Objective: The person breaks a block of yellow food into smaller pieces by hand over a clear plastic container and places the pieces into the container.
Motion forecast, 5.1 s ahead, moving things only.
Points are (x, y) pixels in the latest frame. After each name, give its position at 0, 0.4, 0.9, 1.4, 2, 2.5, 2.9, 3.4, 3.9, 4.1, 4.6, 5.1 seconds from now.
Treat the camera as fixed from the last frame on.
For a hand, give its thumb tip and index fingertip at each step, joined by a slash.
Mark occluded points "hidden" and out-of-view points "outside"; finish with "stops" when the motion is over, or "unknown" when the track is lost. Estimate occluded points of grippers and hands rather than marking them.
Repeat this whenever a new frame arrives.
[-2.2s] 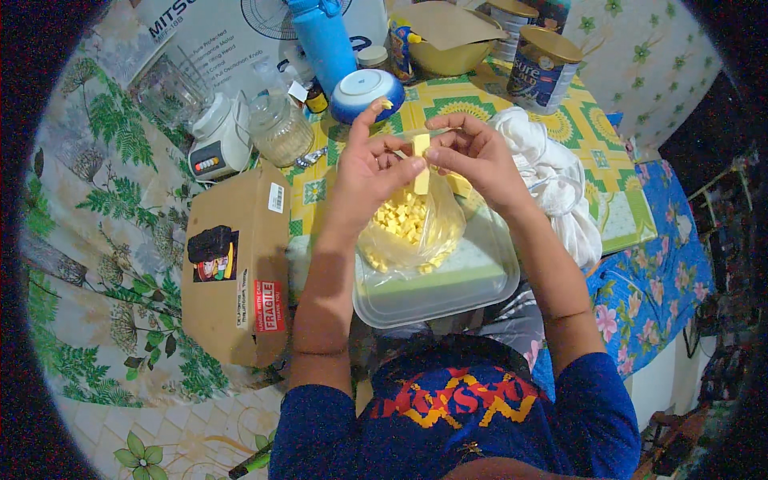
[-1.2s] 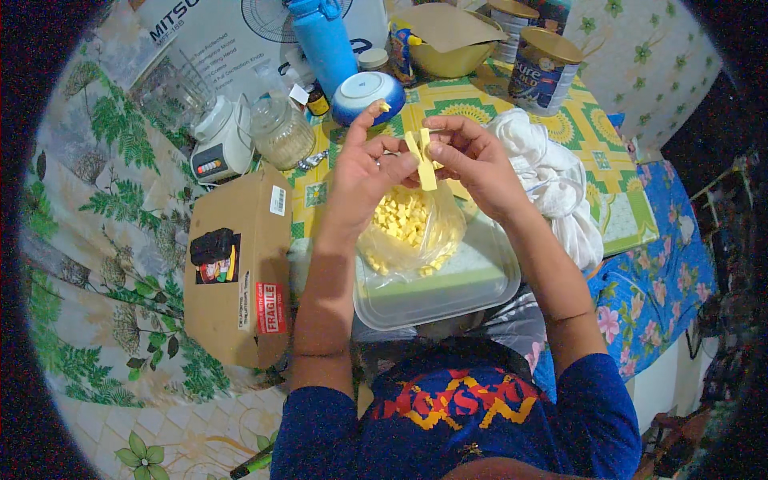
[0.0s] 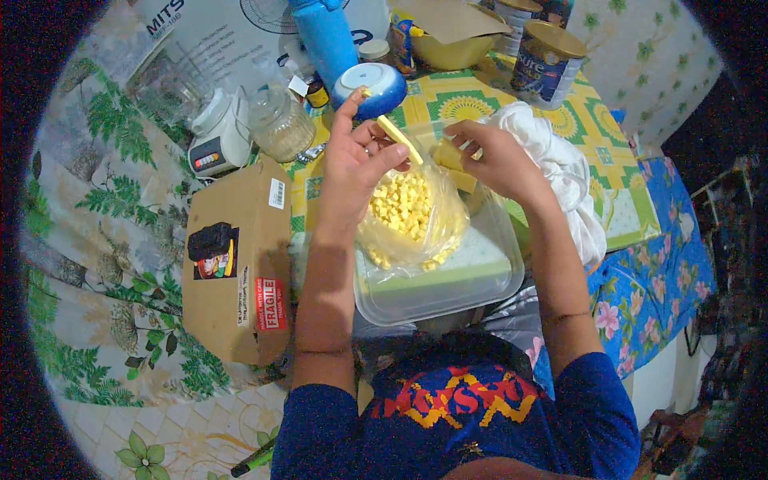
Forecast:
narrow yellow food slice: (400, 139) (403, 141) (415, 147) (422, 140) (421, 153) (424, 147) (419, 153) (425, 148) (424, 152) (429, 150) stops
left hand: (406, 145)/(370, 91) (410, 147)/(371, 91) (427, 159)/(387, 91) (431, 160)/(385, 91) (409, 146)/(379, 92) (399, 144)/(377, 96) (413, 148)/(386, 96) (395, 143)/(376, 96) (415, 150)/(390, 98) (399, 153)/(384, 96) (421, 152)/(391, 97) (400, 154)/(384, 95)
right hand: (468, 155)/(454, 126) (455, 154)/(447, 135) (426, 151)/(421, 137) (436, 143)/(432, 133) (433, 152)/(425, 144) (438, 145)/(426, 130) (436, 151)/(428, 131) (437, 146)/(429, 137) stops

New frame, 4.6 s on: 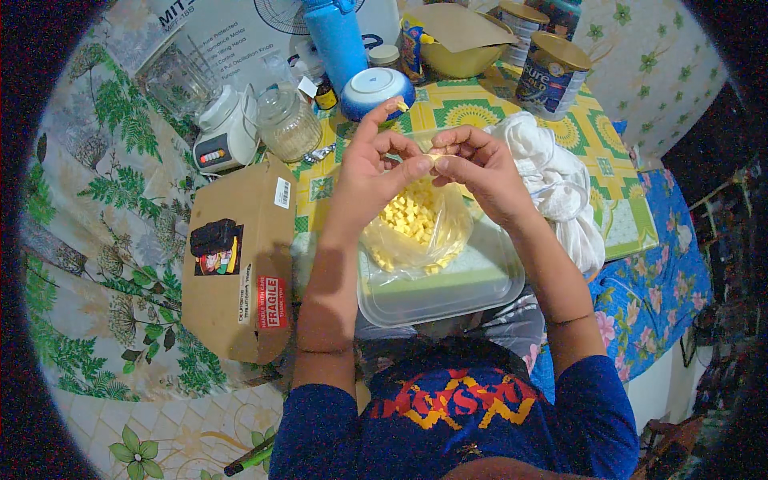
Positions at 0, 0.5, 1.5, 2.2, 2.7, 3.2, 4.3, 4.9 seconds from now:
left hand: (431, 157)/(403, 102) (410, 158)/(396, 100) (407, 157)/(397, 102) (424, 156)/(404, 104) (411, 153)/(397, 100) (430, 158)/(404, 102) (424, 151)/(424, 136) (425, 151)/(425, 140)
right hand: (445, 158)/(438, 140) (449, 154)/(442, 142) (447, 154)/(439, 139) (446, 157)/(441, 141) (442, 156)/(436, 136) (444, 155)/(439, 138) (447, 147)/(449, 124) (443, 153)/(442, 133)

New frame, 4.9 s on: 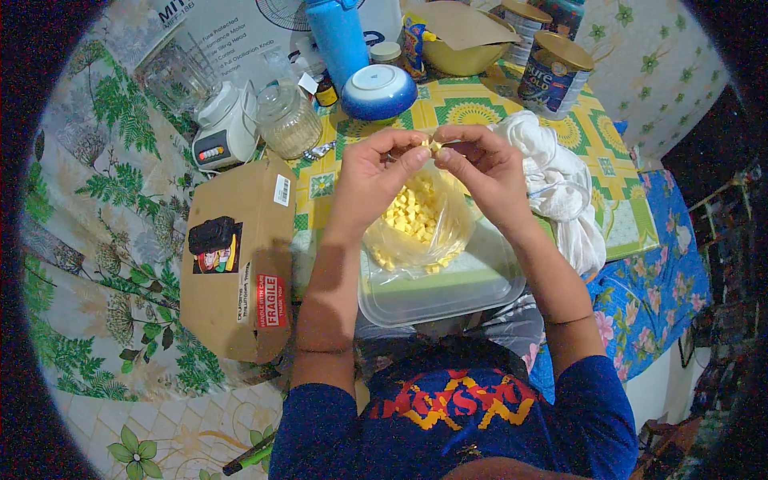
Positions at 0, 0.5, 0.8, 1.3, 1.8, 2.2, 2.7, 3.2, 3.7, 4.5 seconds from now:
narrow yellow food slice: (432, 145) (432, 149) (431, 149) (432, 151) (433, 148) (433, 154) (434, 153) (436, 158) stops
left hand: (427, 149)/(427, 138) (427, 152)/(429, 141) (428, 152)/(431, 141) (428, 153)/(432, 147) (412, 140)/(426, 141) (420, 147)/(432, 151) (418, 148)/(427, 149) (425, 156)/(429, 150) (426, 156)/(431, 154) (428, 154)/(437, 152)
right hand: (445, 151)/(445, 131) (448, 152)/(443, 136) (447, 152)/(443, 137) (447, 153)/(441, 145) (439, 160)/(440, 135) (439, 162)/(438, 142) (438, 165)/(439, 136) (441, 167)/(443, 143) stops

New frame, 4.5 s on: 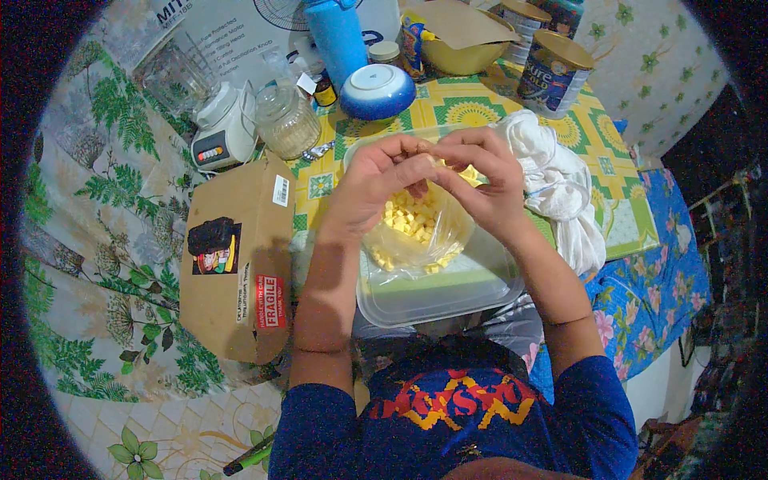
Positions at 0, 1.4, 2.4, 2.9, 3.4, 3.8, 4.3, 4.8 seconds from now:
wide yellow food slab: hidden (462, 126) (430, 153) (429, 157) (417, 161) (422, 164) (429, 178) (414, 158)
left hand: (426, 154)/(435, 153) (409, 140)/(412, 130) (432, 162)/(433, 129) (428, 162)/(430, 126) (419, 159)/(422, 120) (421, 159)/(421, 116) (432, 177)/(433, 121) (412, 154)/(421, 117)
right hand: (438, 170)/(438, 148) (477, 140)/(479, 111) (450, 158)/(440, 126) (449, 154)/(439, 127) (458, 145)/(444, 130) (455, 139)/(439, 131) (449, 158)/(438, 140) (455, 148)/(439, 137)

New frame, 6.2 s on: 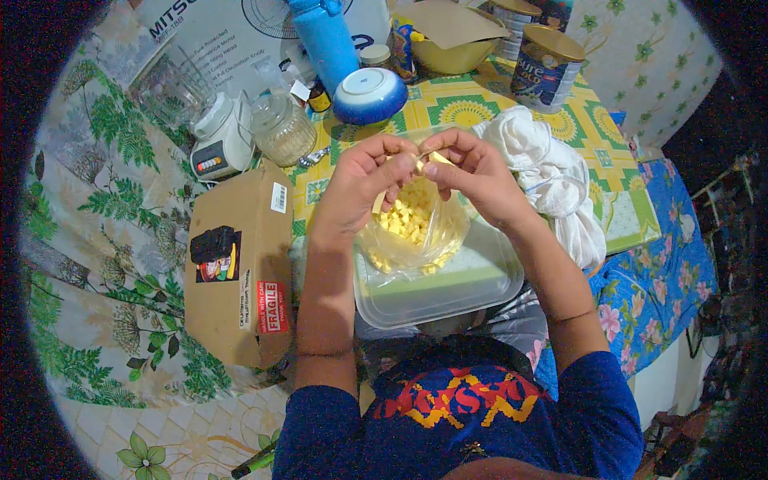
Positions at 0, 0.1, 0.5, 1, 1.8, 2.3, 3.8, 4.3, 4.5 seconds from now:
wide yellow food slab: (380, 198) (379, 196) (377, 201) (379, 194) (364, 193) (375, 195) (365, 191) stops
left hand: (412, 157)/(415, 151) (408, 152)/(414, 150) (411, 157)/(414, 155) (404, 148)/(414, 155) (385, 135)/(390, 140) (396, 144)/(408, 150) (398, 201)/(393, 189) (397, 191)/(392, 184) (392, 200)/(391, 191)
right hand: (429, 166)/(424, 146) (429, 166)/(425, 147) (426, 169)/(422, 148) (426, 169)/(423, 148) (423, 178)/(422, 157) (426, 170)/(424, 147) (444, 157)/(442, 147) (471, 182)/(477, 176) (467, 185)/(476, 180)

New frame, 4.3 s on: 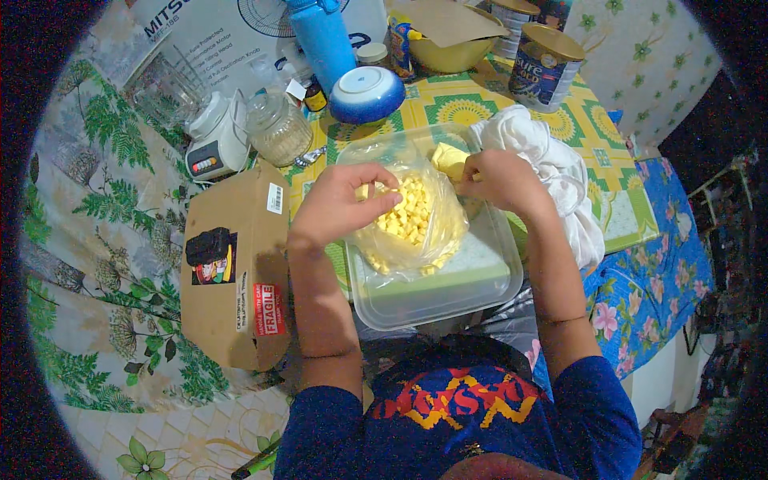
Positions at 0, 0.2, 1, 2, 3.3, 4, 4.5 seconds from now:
wide yellow food slab: (362, 191) (363, 196) (380, 179) (371, 179) hidden hidden hidden
left hand: (396, 192)/(391, 184) (391, 201)/(389, 192) (419, 176)/(411, 167) (400, 175)/(405, 160) (399, 164)/(406, 165) (413, 175)/(417, 178) (411, 180)/(414, 183)
right hand: (469, 182)/(476, 176) (466, 185)/(475, 181) (431, 179)/(420, 148) (437, 165)/(429, 153) (438, 160)/(429, 145) (424, 183)/(420, 163) (424, 186)/(422, 169)

